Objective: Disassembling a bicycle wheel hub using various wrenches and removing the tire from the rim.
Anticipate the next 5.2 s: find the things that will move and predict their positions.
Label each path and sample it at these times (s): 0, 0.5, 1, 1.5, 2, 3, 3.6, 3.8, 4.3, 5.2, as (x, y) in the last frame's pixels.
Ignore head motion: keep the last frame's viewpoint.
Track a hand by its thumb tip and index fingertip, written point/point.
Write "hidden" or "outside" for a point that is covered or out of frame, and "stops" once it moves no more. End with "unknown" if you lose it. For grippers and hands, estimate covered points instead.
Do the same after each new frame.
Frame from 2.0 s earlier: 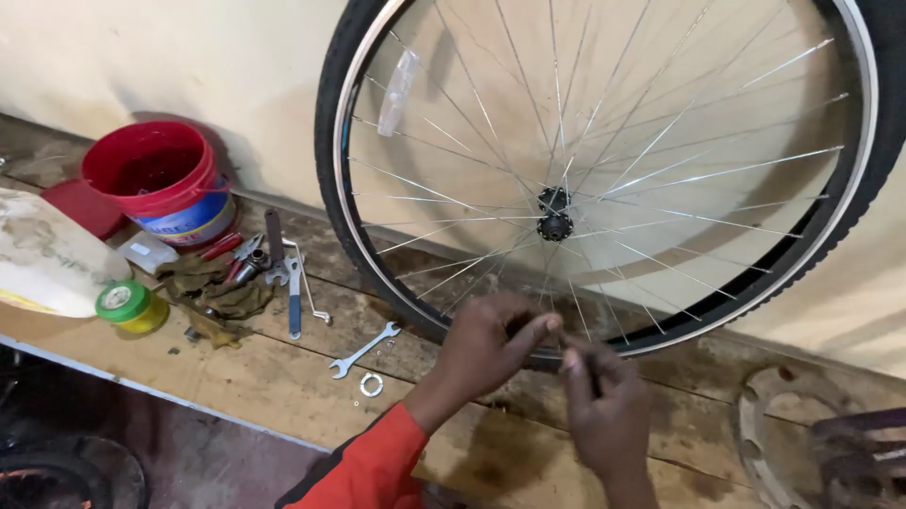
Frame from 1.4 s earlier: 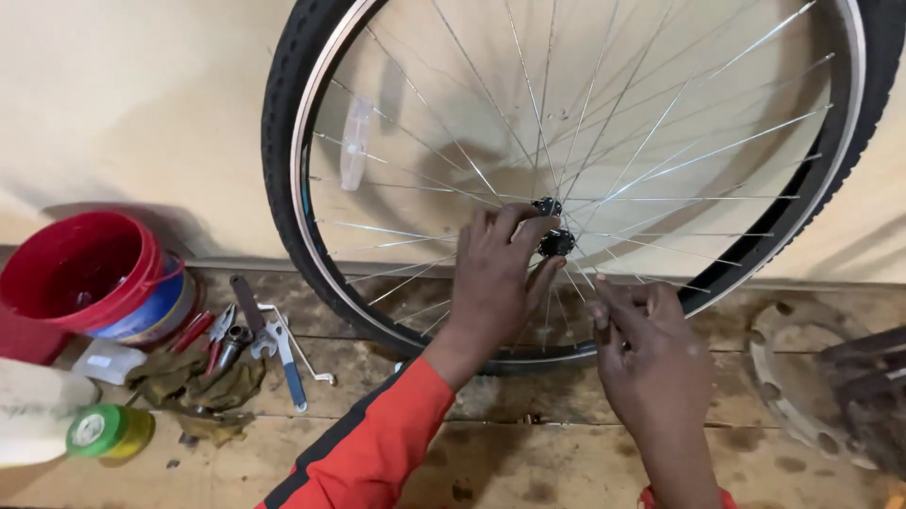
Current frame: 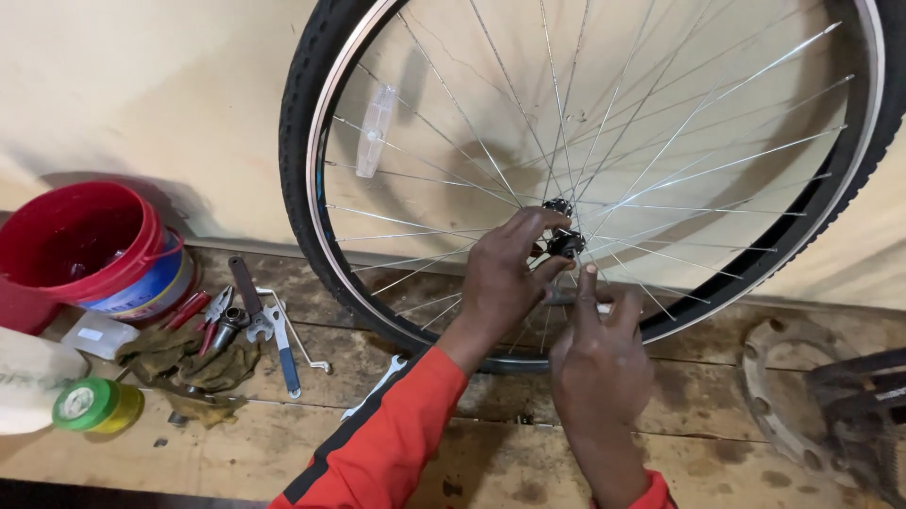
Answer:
black-handled scissors: (587, 293) (573, 304) (547, 306) (567, 318) (510, 377) (293, 370) (291, 383) (290, 408) (324, 391) (322, 386)
small black hub dust ring: (566, 245) (565, 248) (567, 249) (569, 285) (485, 320) (255, 371) (265, 366) (271, 354) (287, 395) (276, 416)
left hand: (572, 258)/(565, 226) (567, 263)/(566, 236) (566, 269)/(575, 241) (567, 302)/(555, 287) (481, 333)/(477, 328) (236, 373)/(243, 378) (248, 367)/(252, 371) (252, 358)/(257, 357) (278, 396)/(280, 402) (270, 412)/(248, 434)
right hand: (587, 326)/(587, 268) (575, 331)/(584, 270) (537, 300)/(584, 263) (556, 326)/(584, 296) (520, 388)/(505, 371) (285, 371)/(288, 382) (289, 378)/(280, 387) (299, 402)/(296, 412) (327, 383)/(318, 390) (325, 400)/(320, 374)

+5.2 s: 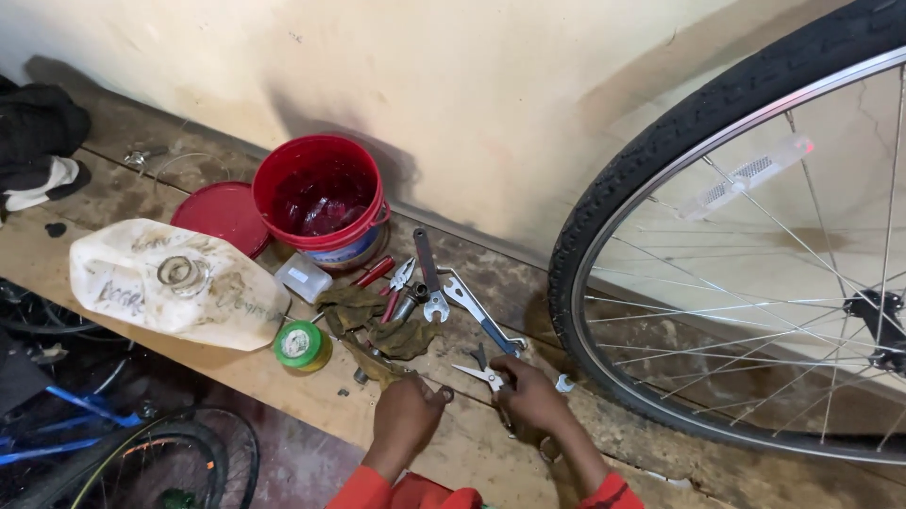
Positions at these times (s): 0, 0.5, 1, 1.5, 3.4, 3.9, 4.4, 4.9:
spoked bicycle wheel rim with black hub: (881, 328) (881, 328) (881, 328) (881, 328) (887, 426) outside (728, 308) (792, 374)
black bicycle tire: (603, 195) (603, 195) (603, 195) (603, 195) outside hidden outside hidden
black-handled scissors: (493, 379) (499, 376) (508, 328) (512, 300) (519, 313) stops
left hand: (447, 392)/(427, 408) (501, 391)/(474, 340) (505, 308)/(497, 287) (498, 270)/(491, 252) outside outside outside unknown
right hand: (497, 395)/(489, 365) (497, 378)/(503, 365) (511, 348)/(524, 327) (540, 399)/(551, 395) outside unknown

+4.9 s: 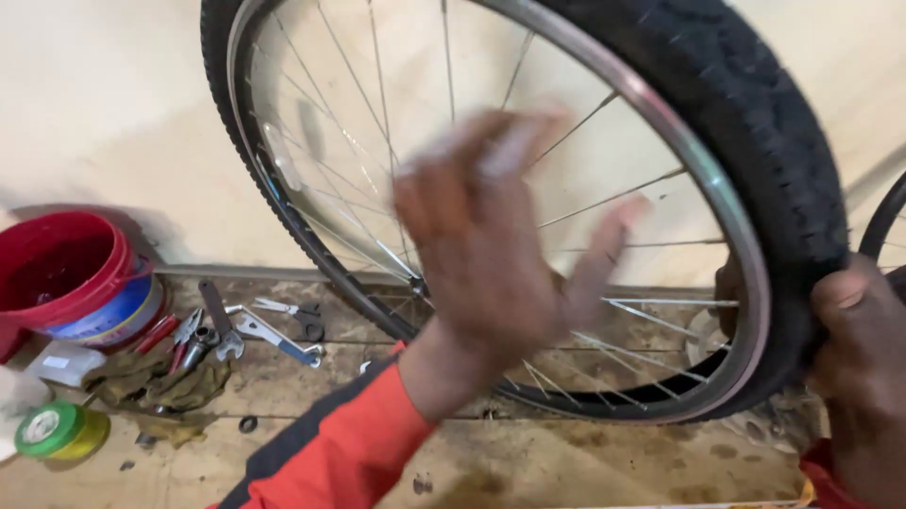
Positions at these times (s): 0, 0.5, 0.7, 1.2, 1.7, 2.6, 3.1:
spoked bicycle wheel rim with black hub: (439, 276) (432, 266) (434, 263) (447, 262) (442, 288) (529, 330) outside
black bicycle tire: (764, 141) (744, 121) (740, 100) (764, 103) (756, 214) (697, 364) hidden
left hand: (631, 203)/(553, 120) (753, 194)/(753, 156) (743, 173)/(715, 184) (780, 177)/(728, 211) (830, 374)/(808, 338) outside unknown
right hand: (841, 271)/(729, 289) (812, 302)/(788, 294) (773, 303)/(758, 254) (775, 254)/(765, 265) (790, 415)/(785, 377) outside/(606, 475) unknown

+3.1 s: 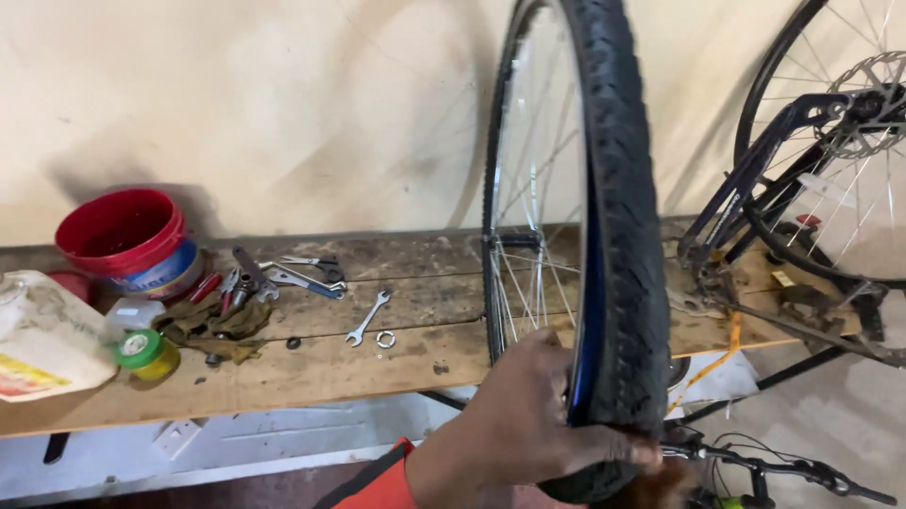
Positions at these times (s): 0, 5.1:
spoked bicycle wheel rim with black hub: (517, 240) (583, 277)
black bicycle tire: (623, 226) (802, 210)
left hand: (651, 457)/(638, 410) (591, 450)/(592, 468)

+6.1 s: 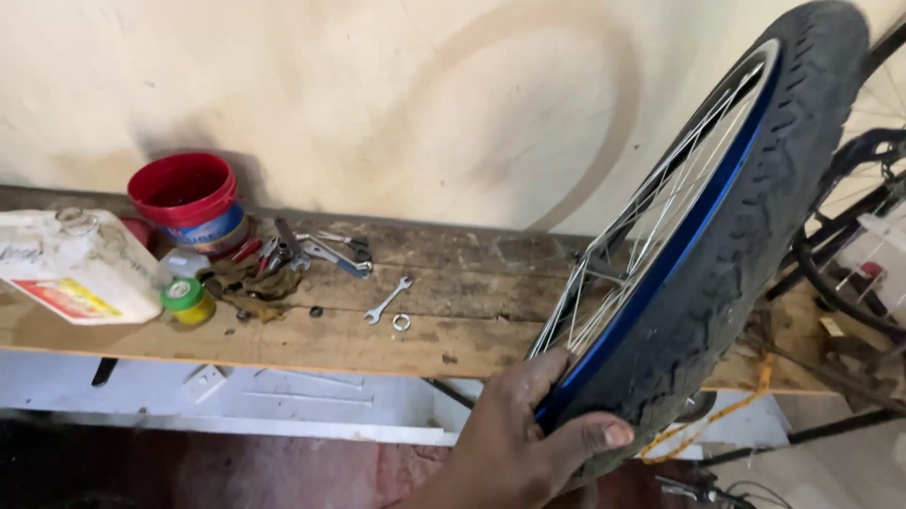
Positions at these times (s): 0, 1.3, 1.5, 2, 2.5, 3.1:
spoked bicycle wheel rim with black hub: (606, 277) (616, 339) (598, 350) (583, 362) (575, 355) (594, 323)
black bicycle tire: (750, 233) (837, 331) (800, 343) (766, 349) (764, 342) (792, 320)
left hand: (625, 423)/(609, 410) (612, 503)/(592, 500) outside/(576, 505) outside outside outside
right hand: (772, 377)/(823, 370) (663, 443)/(758, 435) (619, 458)/(714, 465) (634, 505)/(680, 416) outside/(651, 468) (743, 486)/(810, 463)

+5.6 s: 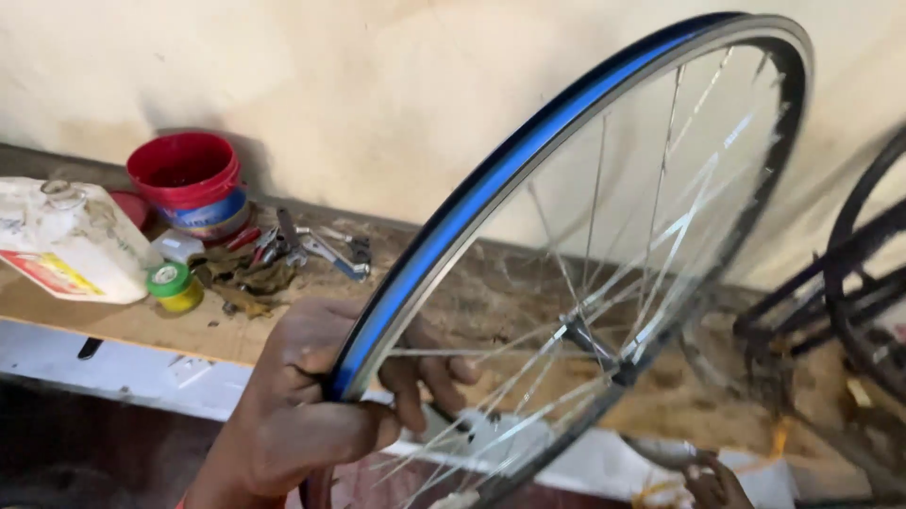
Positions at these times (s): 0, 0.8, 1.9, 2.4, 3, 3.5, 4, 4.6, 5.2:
spoked bicycle wheel rim with black hub: (597, 349) (569, 215) (562, 233) (589, 270) (520, 219) (507, 161) (503, 139) (520, 158) (520, 158)
left hand: (363, 442)/(442, 401) (404, 124)/(415, 117) (424, 291)/(429, 284) (536, 409)/(556, 406) (507, 251)/(483, 224) (504, 182)/(489, 184) (479, 163)/(486, 154) (402, 297)/(412, 291) (383, 299)/(392, 294)
right hand: (697, 452)/(704, 443) (665, 279)/(649, 285) (695, 319)/(695, 267) (633, 322)/(611, 307) (735, 184)/(764, 144) (677, 55)/(678, 16) (621, 78)/(661, 19) (501, 285)/(506, 292) (399, 316)/(400, 314)

